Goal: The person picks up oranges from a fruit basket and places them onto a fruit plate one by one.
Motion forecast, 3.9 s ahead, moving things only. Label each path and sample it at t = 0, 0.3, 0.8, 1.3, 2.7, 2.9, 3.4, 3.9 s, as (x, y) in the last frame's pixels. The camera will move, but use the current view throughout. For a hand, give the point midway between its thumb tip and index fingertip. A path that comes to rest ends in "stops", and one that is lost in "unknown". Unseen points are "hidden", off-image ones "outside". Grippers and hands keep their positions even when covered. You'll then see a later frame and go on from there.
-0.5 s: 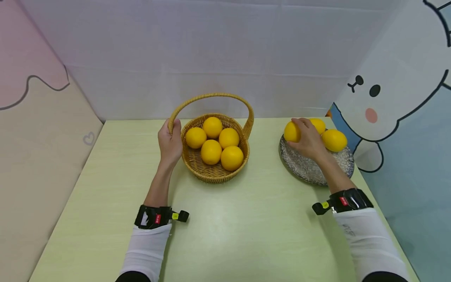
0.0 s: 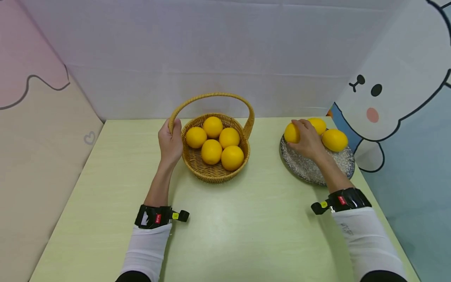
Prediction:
right hand: (290, 132) (289, 132) (288, 130) (291, 127) (277, 134) (268, 138) (249, 147) (232, 151)

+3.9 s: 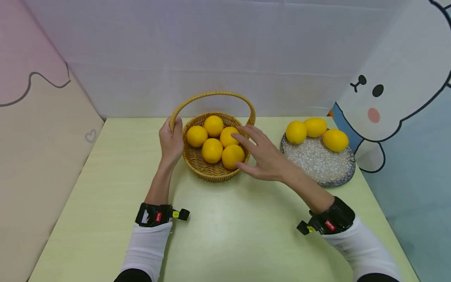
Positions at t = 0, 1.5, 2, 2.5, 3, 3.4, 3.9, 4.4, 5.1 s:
yellow citrus fruit: (233, 157) (232, 157) (232, 158) (232, 157) (230, 156) (230, 153) (227, 146) stops
right hand: (233, 150) (223, 157) (223, 157) (223, 158) (223, 157) (223, 153) (221, 146) stops

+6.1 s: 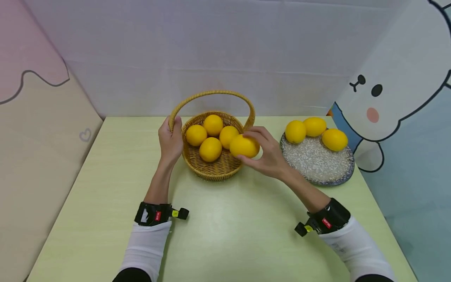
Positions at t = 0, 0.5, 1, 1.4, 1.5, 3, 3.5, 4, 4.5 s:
yellow citrus fruit: (245, 146) (259, 146) (283, 145) (303, 146) (310, 145) (345, 158) (345, 158) (348, 158) (349, 158)
right hand: (240, 147) (256, 145) (280, 144) (302, 144) (310, 143) (344, 154) (344, 154) (351, 153) (353, 153)

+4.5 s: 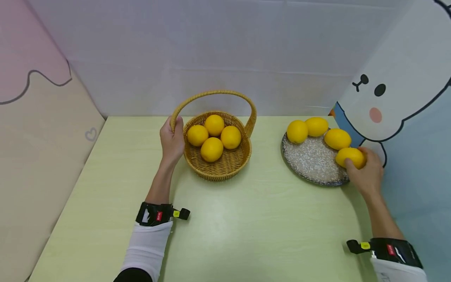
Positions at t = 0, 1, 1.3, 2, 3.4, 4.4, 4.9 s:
right hand: (355, 153) (354, 142) (345, 141) (299, 143) (240, 148) (216, 146) (211, 148)

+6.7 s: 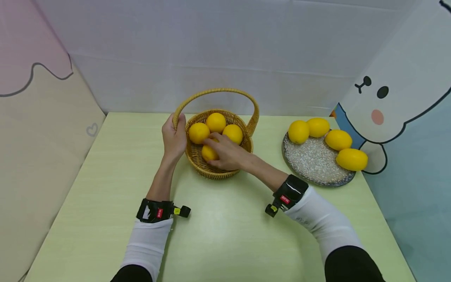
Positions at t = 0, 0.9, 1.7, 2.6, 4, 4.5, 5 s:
yellow citrus fruit: (213, 150) (213, 144) (217, 142) (221, 143) (255, 140) (273, 138) (293, 137)
right hand: (205, 152) (206, 146) (211, 144) (215, 145) (250, 141) (269, 139) (290, 136)

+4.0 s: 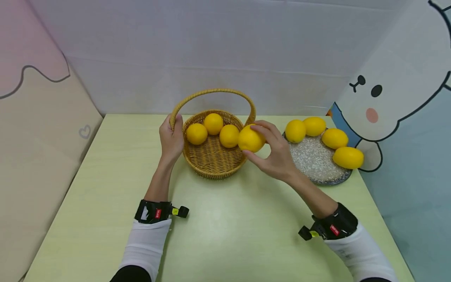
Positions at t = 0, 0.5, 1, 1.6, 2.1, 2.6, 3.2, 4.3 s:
yellow citrus fruit: (252, 139) (270, 137) (290, 136) (313, 135) (321, 132) (324, 135) (320, 140) (316, 145)
right hand: (247, 140) (266, 137) (287, 135) (311, 133) (319, 129) (321, 132) (314, 138) (311, 143)

